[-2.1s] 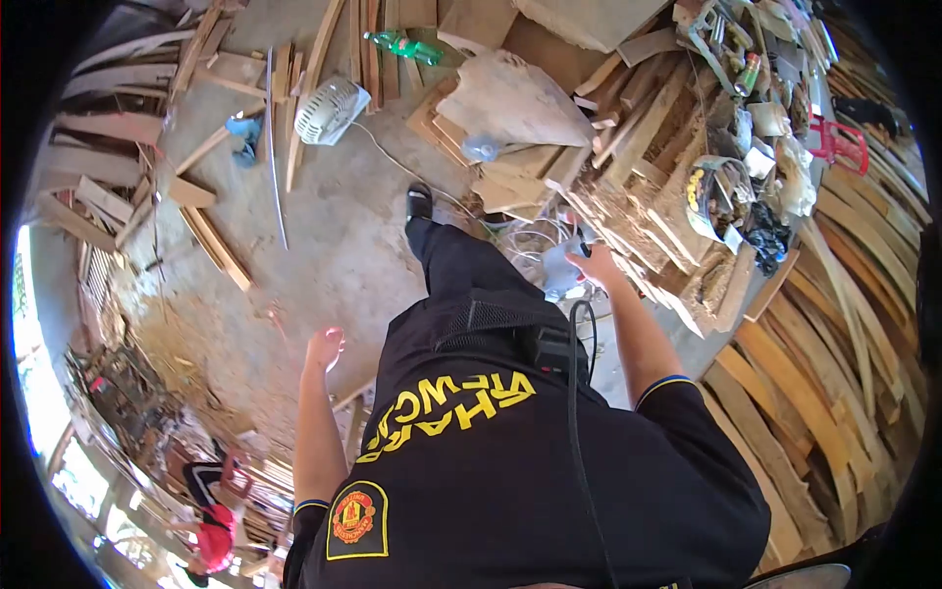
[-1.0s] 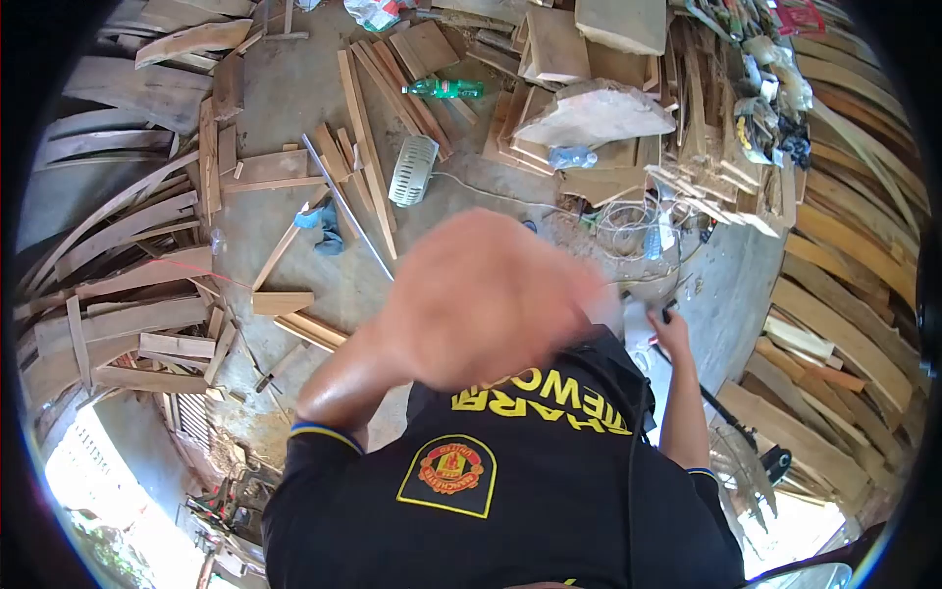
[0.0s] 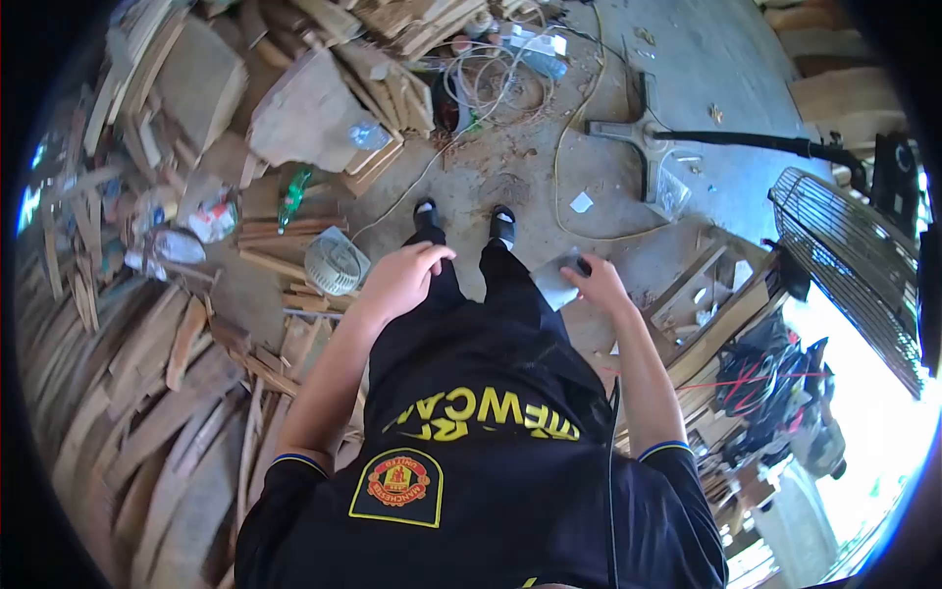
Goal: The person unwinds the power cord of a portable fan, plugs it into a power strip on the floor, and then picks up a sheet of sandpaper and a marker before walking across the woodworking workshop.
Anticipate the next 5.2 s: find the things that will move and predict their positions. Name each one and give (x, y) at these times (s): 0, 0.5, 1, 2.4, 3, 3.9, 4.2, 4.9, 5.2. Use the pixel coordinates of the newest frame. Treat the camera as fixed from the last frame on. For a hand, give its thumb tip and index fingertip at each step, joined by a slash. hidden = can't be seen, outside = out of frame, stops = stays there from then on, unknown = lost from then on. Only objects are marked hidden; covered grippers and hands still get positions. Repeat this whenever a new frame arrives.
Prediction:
grey sandpaper sheet with black marker: (561, 280) (569, 255) (514, 216) (556, 156) (594, 211) (547, 233) (500, 228) (453, 408) (392, 430)
left hand: (433, 267)/(459, 254) (472, 192)/(476, 189) (432, 198)/(423, 190) unknown
right hand: (565, 271)/(578, 271) (573, 250)/(583, 260) (517, 213)/(527, 222) (557, 151)/(578, 153) (595, 206)/(616, 204) (542, 227)/(557, 229) (500, 225)/(522, 227) (455, 413)/(457, 415) (393, 423)/(386, 425)

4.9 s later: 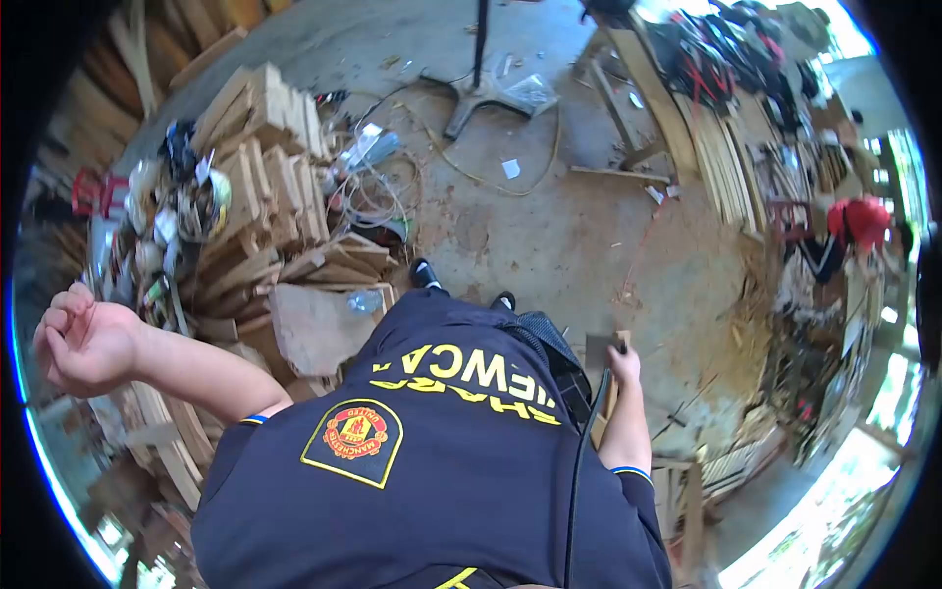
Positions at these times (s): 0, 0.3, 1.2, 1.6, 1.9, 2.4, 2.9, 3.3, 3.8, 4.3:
grey sandpaper sheet with black marker: (603, 349) (598, 423) (586, 417) (640, 340) (649, 332) (649, 351) (574, 422) (577, 413) (650, 425) (641, 428)
right hand: (607, 348)/(613, 351) (592, 417)/(591, 426) (594, 414)/(588, 419) (646, 339)/(643, 345) (657, 332)/(653, 340) (654, 352)/(651, 363) (578, 423)/(568, 426) (580, 418)/(568, 420) (656, 429)/(643, 433) (647, 433)/(630, 434)

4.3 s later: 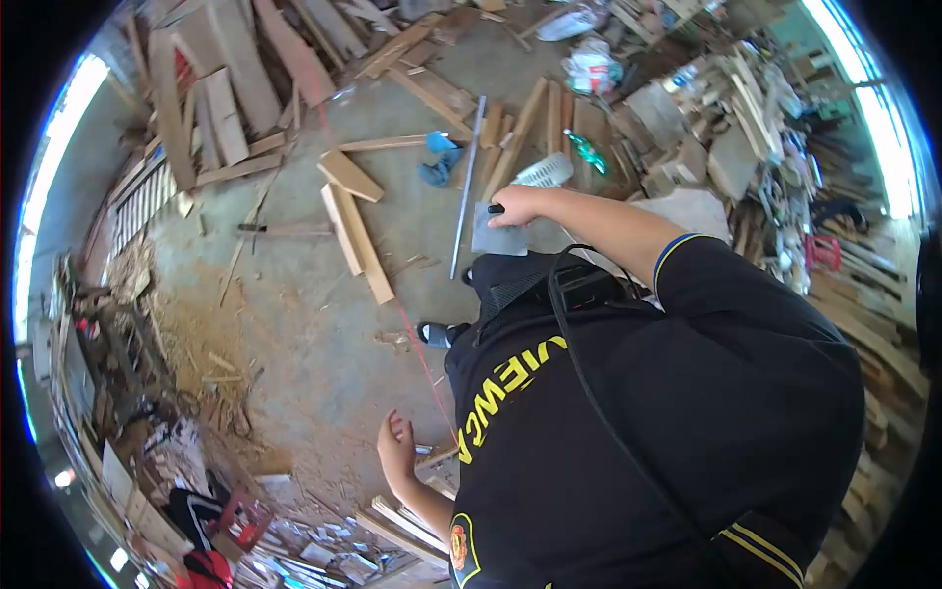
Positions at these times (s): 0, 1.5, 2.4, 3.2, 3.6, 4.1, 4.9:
grey sandpaper sheet with black marker: (497, 228) (539, 44) (540, 16) hidden hidden hidden outside
left hand: (405, 423)/(393, 411) (319, 105)/(322, 109) outside outside outside outside (539, 19)/(538, 21)
right hand: (493, 225)/(505, 217) (525, 26)/(542, 50) (533, 1)/(530, 15) outside outside outside outside

